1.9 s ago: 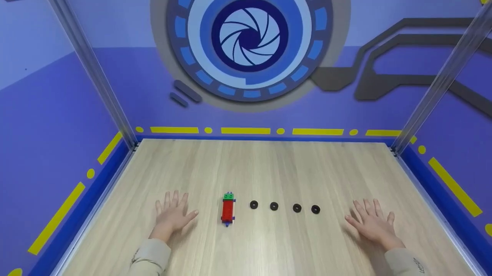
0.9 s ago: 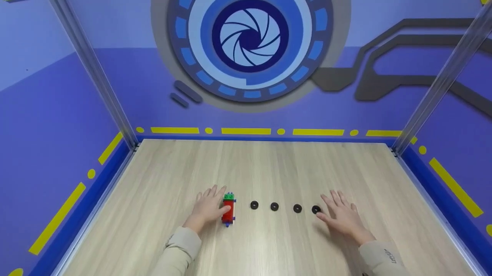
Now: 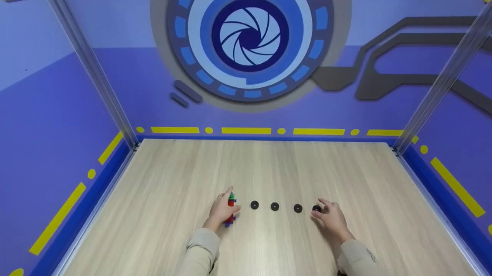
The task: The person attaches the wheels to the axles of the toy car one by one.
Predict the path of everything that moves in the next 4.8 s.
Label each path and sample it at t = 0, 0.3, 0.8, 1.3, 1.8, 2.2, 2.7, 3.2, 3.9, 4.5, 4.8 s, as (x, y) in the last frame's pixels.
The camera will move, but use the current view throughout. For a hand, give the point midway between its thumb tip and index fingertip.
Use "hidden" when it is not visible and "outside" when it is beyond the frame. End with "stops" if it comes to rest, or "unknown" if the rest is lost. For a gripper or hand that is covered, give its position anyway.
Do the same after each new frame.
red, green and blue toy car: (230, 209) (230, 209) (230, 209) (231, 208) (231, 207) (232, 206) (236, 208) (240, 211) (244, 213) (249, 213) (250, 215)
black toy wheel: (317, 209) (317, 209) (317, 209) (318, 210) (319, 208) (319, 206) (312, 205) (303, 208) (291, 214) (275, 219) (271, 221)
left hand: (239, 199) (237, 201) (237, 201) (236, 201) (235, 197) (236, 196) (239, 198) (245, 201) (251, 202) (255, 202) (257, 203)
right hand: (318, 207) (319, 209) (318, 210) (318, 211) (320, 210) (320, 208) (312, 208) (303, 212) (292, 217) (276, 222) (271, 223)

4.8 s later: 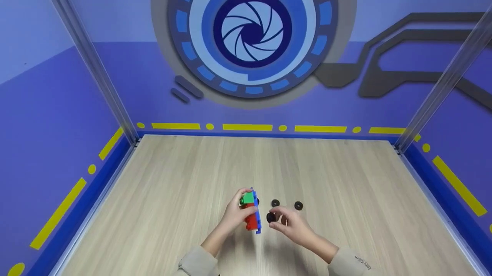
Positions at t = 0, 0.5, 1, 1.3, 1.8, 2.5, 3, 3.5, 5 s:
black toy wheel: (271, 218) (266, 222) (264, 223) (264, 224) (262, 225) stops
right hand: (271, 220) (266, 225) (264, 225) (264, 227) (262, 231) stops

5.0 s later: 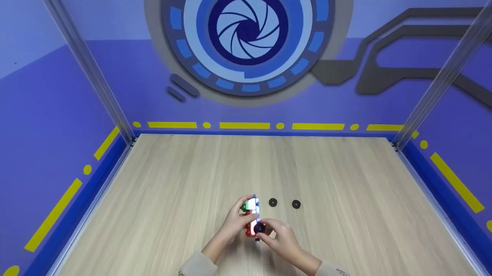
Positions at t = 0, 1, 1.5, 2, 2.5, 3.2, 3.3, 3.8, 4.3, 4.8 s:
black toy wheel: (296, 204) (296, 204) (296, 204) (296, 204) (296, 204) (297, 204) (297, 205) (295, 209) (292, 213) (287, 212)
right hand: (259, 229) (269, 225) (286, 210) (297, 204) (297, 205) (298, 206) (298, 206) (297, 210) (293, 216) (289, 215)

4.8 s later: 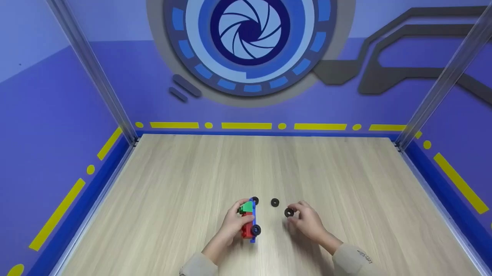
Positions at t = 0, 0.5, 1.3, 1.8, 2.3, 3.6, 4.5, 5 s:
red, green and blue toy car: (248, 220) (248, 220) (252, 221) (255, 223) stops
black toy wheel: (256, 230) (256, 230) (260, 232) (263, 233) (264, 234) (266, 236) (262, 237) (262, 236)
black toy wheel: (289, 212) (287, 209) (278, 210) (272, 208) (269, 208) stops
left hand: (254, 210) (254, 210) (258, 211) (261, 212) (264, 211) stops
right hand: (291, 215) (288, 213) (279, 214) (274, 212) (271, 211) (271, 214) stops

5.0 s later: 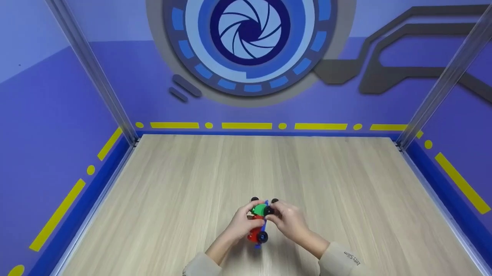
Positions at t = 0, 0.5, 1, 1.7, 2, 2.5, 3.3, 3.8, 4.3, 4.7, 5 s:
black toy wheel: (268, 211) (268, 211) (268, 211) (267, 211) (267, 213) (268, 214) (271, 215) (272, 217) (274, 220) (274, 225) (274, 228)

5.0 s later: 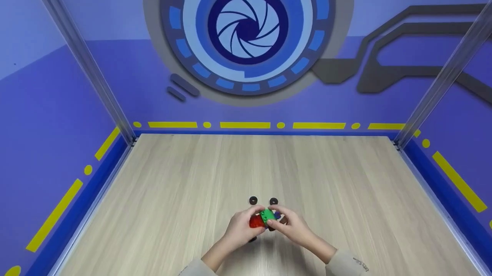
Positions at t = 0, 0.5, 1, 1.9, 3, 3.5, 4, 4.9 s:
red, green and blue toy car: (259, 221) (262, 222) (266, 217) (266, 219) (266, 217) (263, 218) (257, 218) (245, 217)
black toy wheel: (253, 239) (255, 233) (257, 226) hidden hidden hidden hidden hidden
left hand: (269, 221) (271, 221) (259, 211) (261, 215) (260, 209) (261, 208) (256, 208) (242, 207)
right hand: (270, 217) (272, 221) (280, 218) (282, 220) (276, 223) (272, 226) (273, 225) (278, 209)

